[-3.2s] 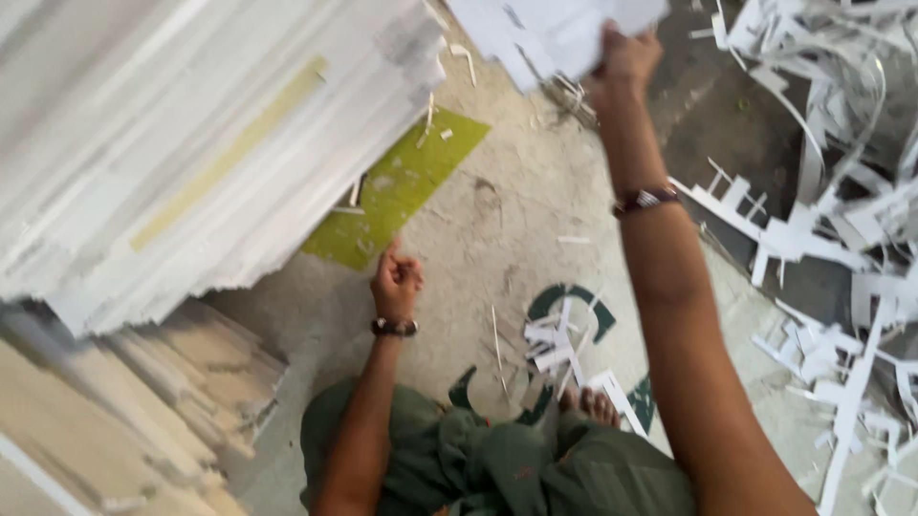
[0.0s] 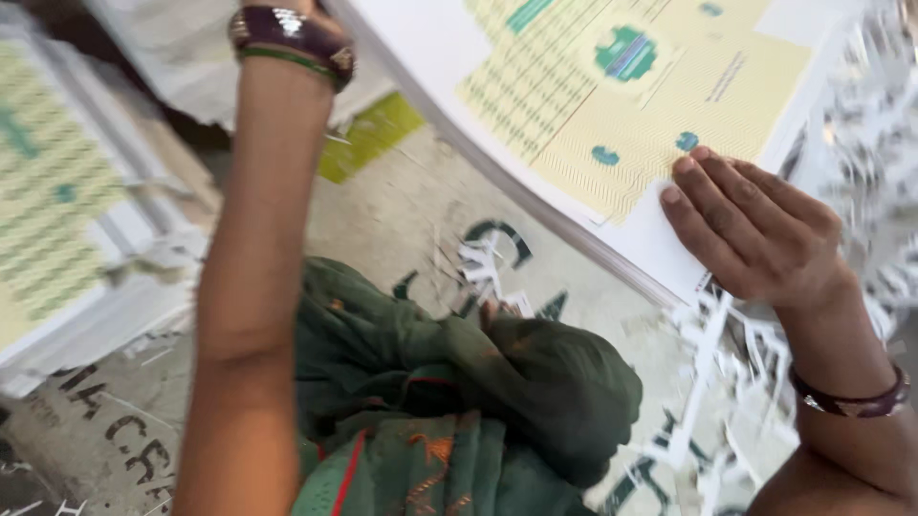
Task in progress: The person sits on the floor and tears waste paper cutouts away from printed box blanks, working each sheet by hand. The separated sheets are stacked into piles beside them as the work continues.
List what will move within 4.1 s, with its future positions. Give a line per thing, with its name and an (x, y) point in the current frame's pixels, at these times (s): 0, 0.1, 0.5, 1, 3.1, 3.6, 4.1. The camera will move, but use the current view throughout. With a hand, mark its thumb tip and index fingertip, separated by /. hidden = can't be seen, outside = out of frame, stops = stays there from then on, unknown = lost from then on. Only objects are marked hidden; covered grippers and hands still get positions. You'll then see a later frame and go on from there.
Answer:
stack of printed box sheets: (617, 100) (598, 146) (626, 206) (361, 225) stops
stack of printed box sheets: hidden hidden hidden hidden hidden outside (539, 153)
right hand: (687, 195)/(681, 179) (718, 249)/(711, 234) (611, 363)/(596, 338) (614, 366)/(602, 334) unknown

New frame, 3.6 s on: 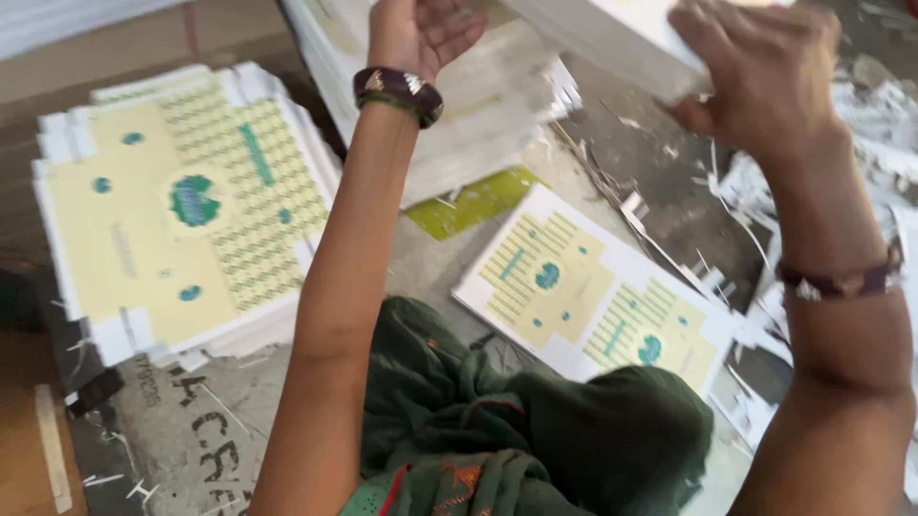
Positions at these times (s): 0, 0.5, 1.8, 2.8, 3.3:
stack of printed box sheets: (595, 308) (595, 308) (546, 358) (540, 243) (597, 248)
stack of printed box sheets: (631, 29) (670, 256) (584, 303) (617, 253) (644, 225)
left hand: outside (506, 175)/(499, 166) (508, 311)/(500, 325) (553, 261)/(539, 268) (589, 222)/(575, 239)
right hand: (682, 127)/(708, 67) (781, 385)/(781, 369) (657, 424)/(664, 449) (691, 360)/(689, 375) (722, 305)/(728, 330)

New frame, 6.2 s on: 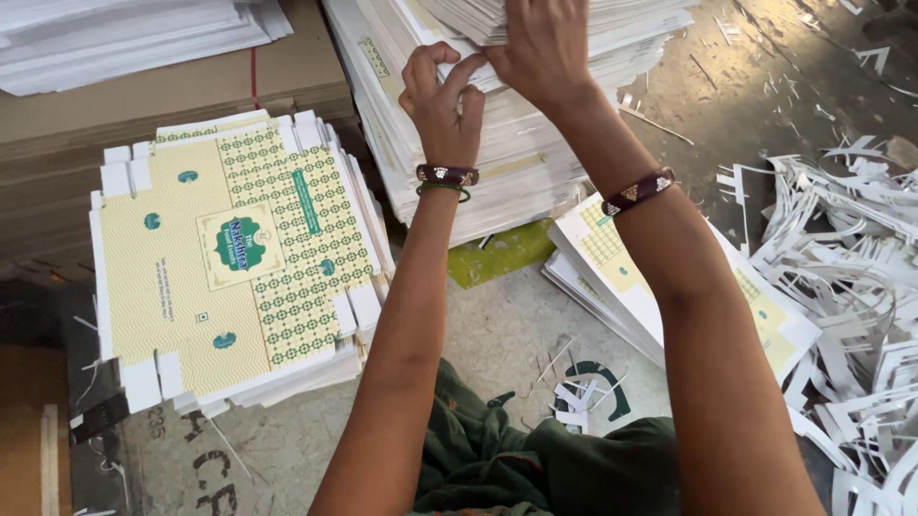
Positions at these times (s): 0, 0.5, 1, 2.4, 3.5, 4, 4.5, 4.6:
thick stack of printed box sheets: hidden hidden (523, 4) (745, 277) (718, 378) stops

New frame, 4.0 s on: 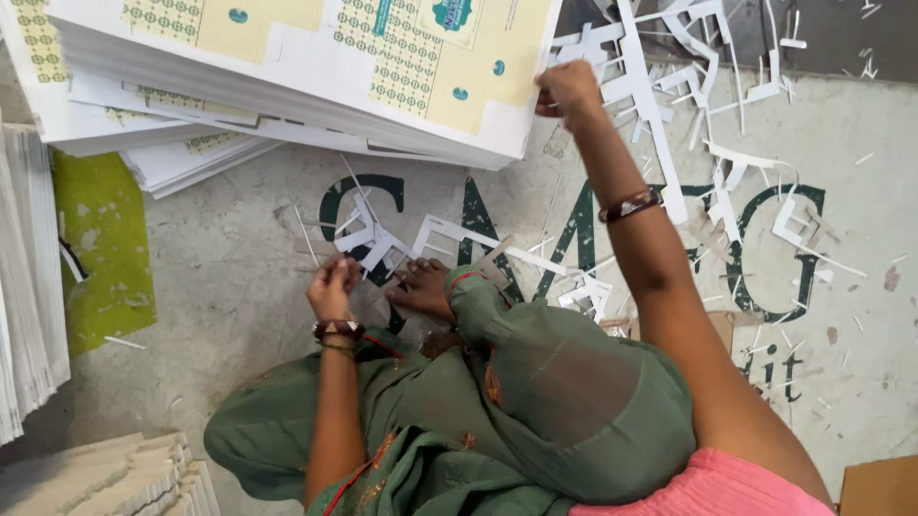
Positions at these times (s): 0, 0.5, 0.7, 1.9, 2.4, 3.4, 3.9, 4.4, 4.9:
thin batch of printed box sheets: hidden (395, 46) (391, 45) (461, 82) (453, 155) (475, 232) (505, 199) (493, 232) (440, 214)
loose printed box sheet: hidden hidden hidden hidden (176, 207) (176, 207) (176, 207) (119, 154) (334, 142)
left hand: (340, 248)/(339, 242) (360, 175)/(363, 165) (369, 138)/(375, 131) (283, 72)/(254, 68) (244, 260)/(205, 248) (265, 336)/(191, 329) (151, 270)/(138, 270) (72, 204)/(53, 199) outside
right hand: (536, 70)/(536, 76) (543, 27)/(525, 25) (533, 27)/(514, 24) (625, 64)/(622, 61) (723, 114)/(721, 83) (679, 149)/(670, 128) (689, 141)/(682, 124) (688, 161)/(677, 153) (671, 176)/(662, 136)

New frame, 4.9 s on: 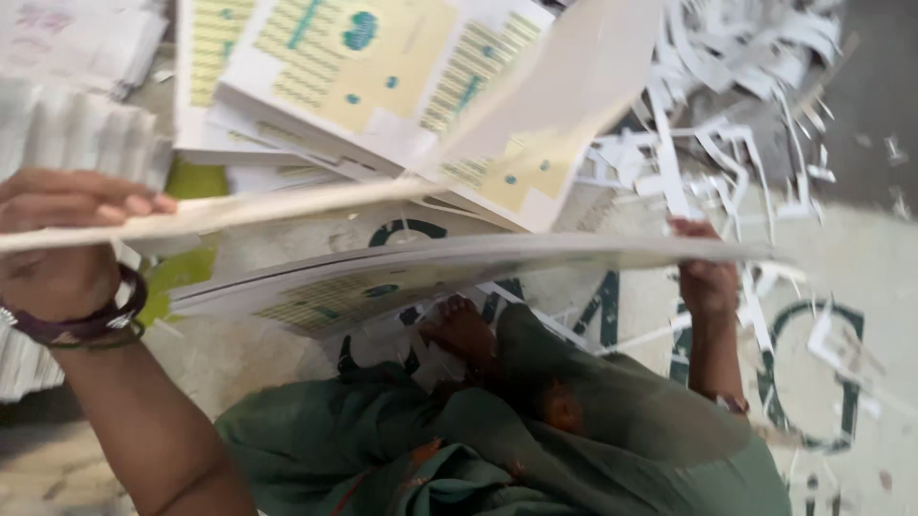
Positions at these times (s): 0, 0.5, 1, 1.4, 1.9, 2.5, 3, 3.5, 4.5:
thin batch of printed box sheets: (473, 272) (442, 266) (459, 242) (481, 295) (467, 283) (470, 279) (492, 258) (478, 239) (489, 254)
loose printed box sheet: (402, 179) (509, 178) (496, 154) (506, 249) (543, 246) hidden hidden hidden hidden
left hand: (110, 203)/(108, 210) (226, 220)/(226, 216) (257, 246)/(249, 221) (227, 349)/(228, 312) (269, 323)/(235, 292) (272, 308)/(235, 287) (286, 286)/(259, 276) (268, 255)/(237, 228) (309, 189)/(330, 194)
right hand: (698, 269)/(691, 233) (661, 275)/(697, 204) (678, 264)/(687, 228) (717, 304)/(733, 276) (715, 299)/(702, 263) (727, 267)/(723, 249) (771, 230)/(756, 213) (769, 206)/(750, 203) (614, 136)/(639, 129)

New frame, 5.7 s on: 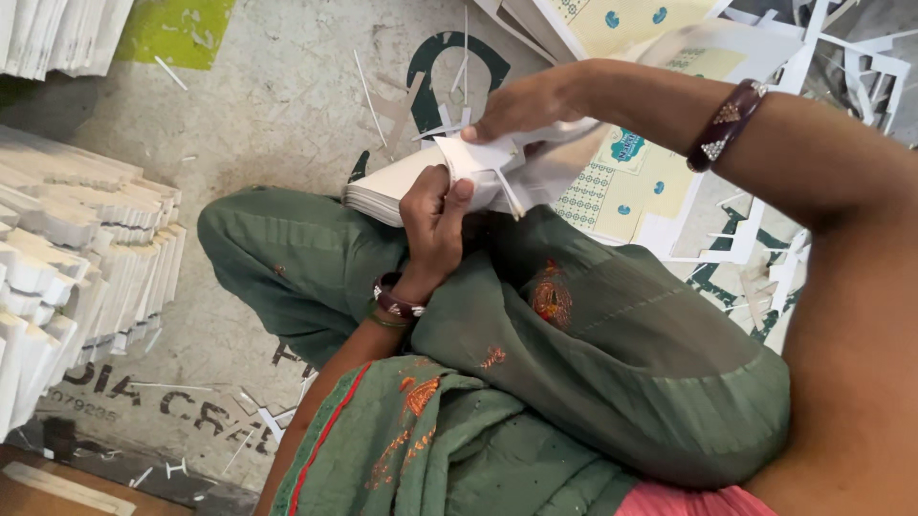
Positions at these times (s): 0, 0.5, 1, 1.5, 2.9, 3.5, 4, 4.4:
thin batch of printed box sheets: (581, 165) (595, 135) (569, 170) (585, 161) (580, 173) (597, 113) stops
left hand: (461, 169)/(449, 187) (457, 138)/(460, 133) (508, 222)/(507, 200) (475, 189)/(481, 154) (488, 232)/(498, 200) (448, 51)/(462, 58) (440, 29)/(448, 64) (431, 48)/(427, 43)
right hand: (462, 125)/(485, 139) (475, 67)/(498, 76) (471, 149)/(521, 153) (483, 109)/(497, 101) (467, 143)/(497, 149) (487, 134)/(469, 90) (471, 130)/(465, 111) (471, 101)/(468, 88)

